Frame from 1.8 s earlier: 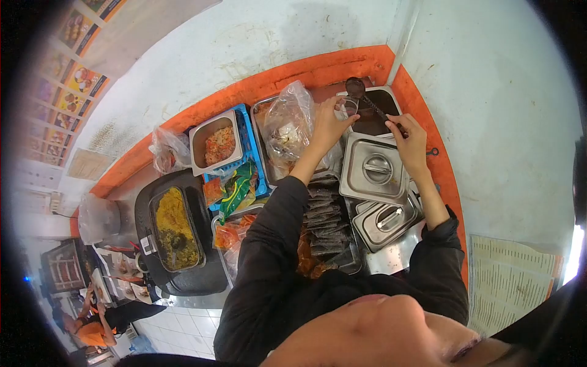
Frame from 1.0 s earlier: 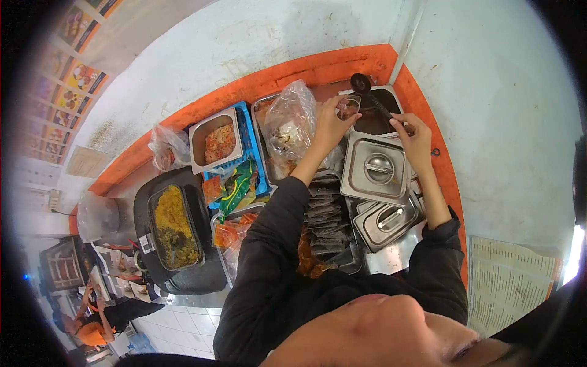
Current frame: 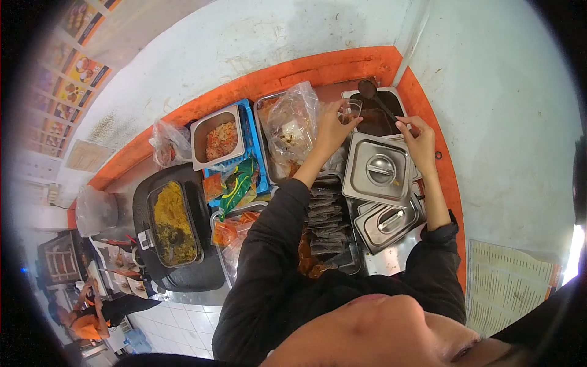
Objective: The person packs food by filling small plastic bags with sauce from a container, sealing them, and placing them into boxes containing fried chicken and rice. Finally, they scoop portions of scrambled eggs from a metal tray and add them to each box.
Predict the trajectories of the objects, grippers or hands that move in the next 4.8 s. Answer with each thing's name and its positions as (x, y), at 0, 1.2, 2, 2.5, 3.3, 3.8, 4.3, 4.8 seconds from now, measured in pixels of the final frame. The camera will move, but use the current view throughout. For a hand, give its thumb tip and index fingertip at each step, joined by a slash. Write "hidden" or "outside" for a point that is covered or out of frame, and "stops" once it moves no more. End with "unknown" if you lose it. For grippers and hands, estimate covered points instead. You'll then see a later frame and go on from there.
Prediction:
black sauce ladle: (382, 106) (403, 131) stops
small clear sauce bag: (349, 112) (353, 132) (281, 282) (215, 314) (147, 279) hidden hidden hidden
small clear sauce bag: hidden hidden hidden hidden hidden hidden (243, 283) (239, 298)
left hand: (361, 118)/(348, 99) (364, 138)/(350, 114) (270, 281)/(266, 273) (209, 313)/(203, 318) (222, 359)/(223, 356) (215, 336)/(217, 333) (228, 280)/(228, 274) (232, 293)/(236, 287)
right hand: (399, 122)/(399, 117) (361, 141)/(363, 131) (288, 276)/(288, 270) (218, 308)/(226, 310) (140, 275)/(138, 275) (200, 290)/(196, 287) (256, 279)/(257, 276) (243, 300)/(239, 297)

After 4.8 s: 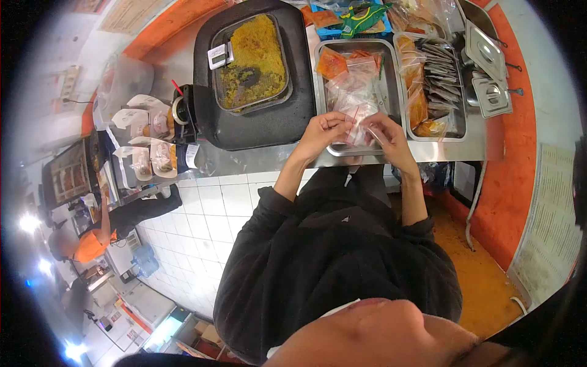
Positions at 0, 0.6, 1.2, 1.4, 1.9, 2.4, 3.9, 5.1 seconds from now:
black sauce ladle: (497, 40) (497, 40) (497, 40) (497, 40) (492, 28) (496, 29) (482, 12) outside
small clear sauce bag: (359, 129) (376, 136) (423, 101) (456, 83) (469, 1) outside outside outside
steel pan of dark sauce: (479, 18) (479, 18) (479, 18) (479, 18) (479, 18) (479, 18) (475, 1) outside
left hand: (349, 124)/(351, 120) (374, 133)/(368, 133) (417, 101)/(410, 102) (462, 101)/(463, 90) (480, 12)/outside outside outside outside
right hand: (370, 129)/(366, 124) (378, 132)/(375, 138) (438, 103)/(440, 92) (456, 102)/(457, 84) (499, 27)/(501, 26) (484, 52)/(482, 46) (489, 25)/(485, 22) (501, 18)/(499, 12)

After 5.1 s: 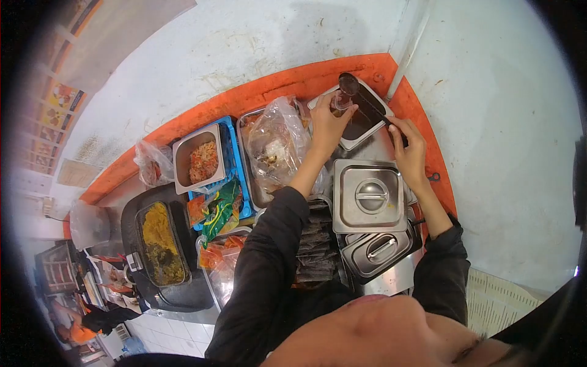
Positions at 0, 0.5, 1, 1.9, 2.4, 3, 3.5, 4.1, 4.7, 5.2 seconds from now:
black sauce ladle: (371, 105) (366, 107) (372, 110) (361, 105) (358, 116) (361, 114) hidden hidden hidden hidden
small clear sauce bag: (340, 102) (337, 104) (335, 104) (332, 116) (334, 114) (332, 115) (337, 126) (280, 262) (173, 355) (149, 346)
left hand: (356, 106)/(343, 91) (352, 104)/(339, 91) (347, 106)/(335, 93) (345, 120)/(331, 106) (346, 119)/(331, 104) (344, 117)/(330, 104) (350, 133)/(335, 112) (260, 254)/(259, 251) (169, 357)/(166, 356) (146, 348)/(148, 350)
right hand: (393, 125)/(390, 115) (397, 137)/(389, 115) (391, 119)/(387, 114) (386, 120)/(379, 115) (389, 140)/(382, 126) (390, 137)/(384, 124) (350, 136)/(351, 127) (303, 256)/(305, 246) (172, 349)/(169, 347) (147, 341)/(147, 340)

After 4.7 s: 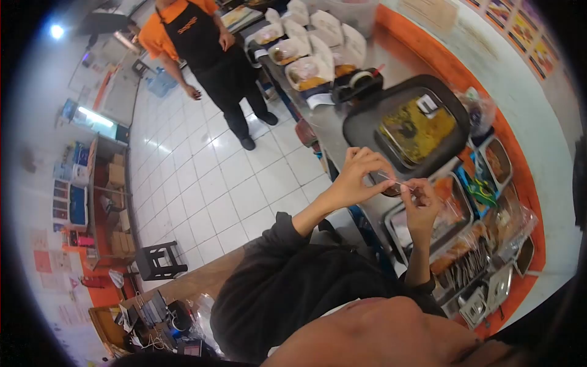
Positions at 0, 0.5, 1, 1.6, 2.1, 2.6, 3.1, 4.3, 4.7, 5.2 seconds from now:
small clear sauce bag: hidden hidden hidden hidden hidden (294, 1) outside hidden hidden hidden
small clear sauce bag: (392, 186) (307, 118) (254, 33) (258, 34) hidden hidden hidden hidden hidden hidden
black mesh food cover: (408, 128) (408, 128) (408, 128) (408, 128) (408, 128) (408, 128) (408, 128) (433, 107) (473, 87) (469, 82)
left hand: (390, 183)/(389, 177) (303, 113)/(294, 115) (252, 32)/(249, 36) (264, 30)/(258, 34) (276, 22)/(272, 19) (273, 28)/(274, 21) (274, 14)/(277, 10) (372, 72)/(380, 82) outside/(457, 2) (391, 95)/(390, 103)
right hand: (404, 185)/(407, 182) (319, 116)/(323, 116) (322, 62)/(322, 61) (348, 75)/(350, 76) (351, 97)/(354, 96) outside outside (395, 154)/(398, 156) (399, 128)/(402, 137) (400, 131)/(403, 141)

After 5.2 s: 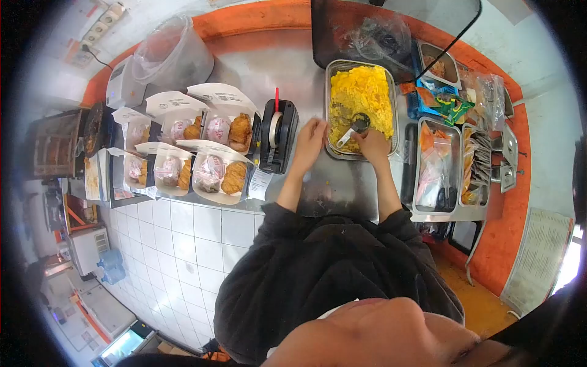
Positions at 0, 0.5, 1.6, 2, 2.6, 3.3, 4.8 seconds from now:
small metal serving scoop: (356, 126) (377, 97) (358, 125) (345, 133) (235, 106) (365, 109) (368, 109)
left hand: (326, 122)/(329, 128) (334, 146)/(338, 155) (332, 145)/(338, 153) (330, 145)/(336, 151) (237, 171)/(230, 155) (285, 170)/(292, 157) (332, 151)/(323, 141)
right hand: (353, 135)/(362, 138) (377, 112)/(380, 106) (369, 142)/(364, 133) (359, 138)/(354, 140) (239, 125)/(241, 119) (372, 115)/(373, 110) (369, 120)/(370, 115)

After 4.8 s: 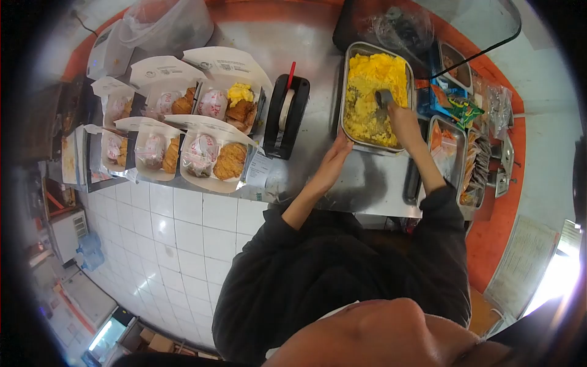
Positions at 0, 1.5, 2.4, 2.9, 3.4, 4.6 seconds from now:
small metal serving scoop: (385, 99) (220, 145) (399, 115) (381, 90) (361, 113) (356, 131)
left hand: (351, 141)/(337, 128) (252, 206)/(262, 197) (357, 141)/(342, 117) (357, 147)/(341, 128) (357, 150)/(345, 131) (349, 149)/(343, 132)
right hand: (386, 111)/(386, 106) (241, 162)/(231, 141) (399, 128)/(399, 125) (384, 108)/(384, 100) (373, 134)/(368, 119) (366, 147)/(365, 142)

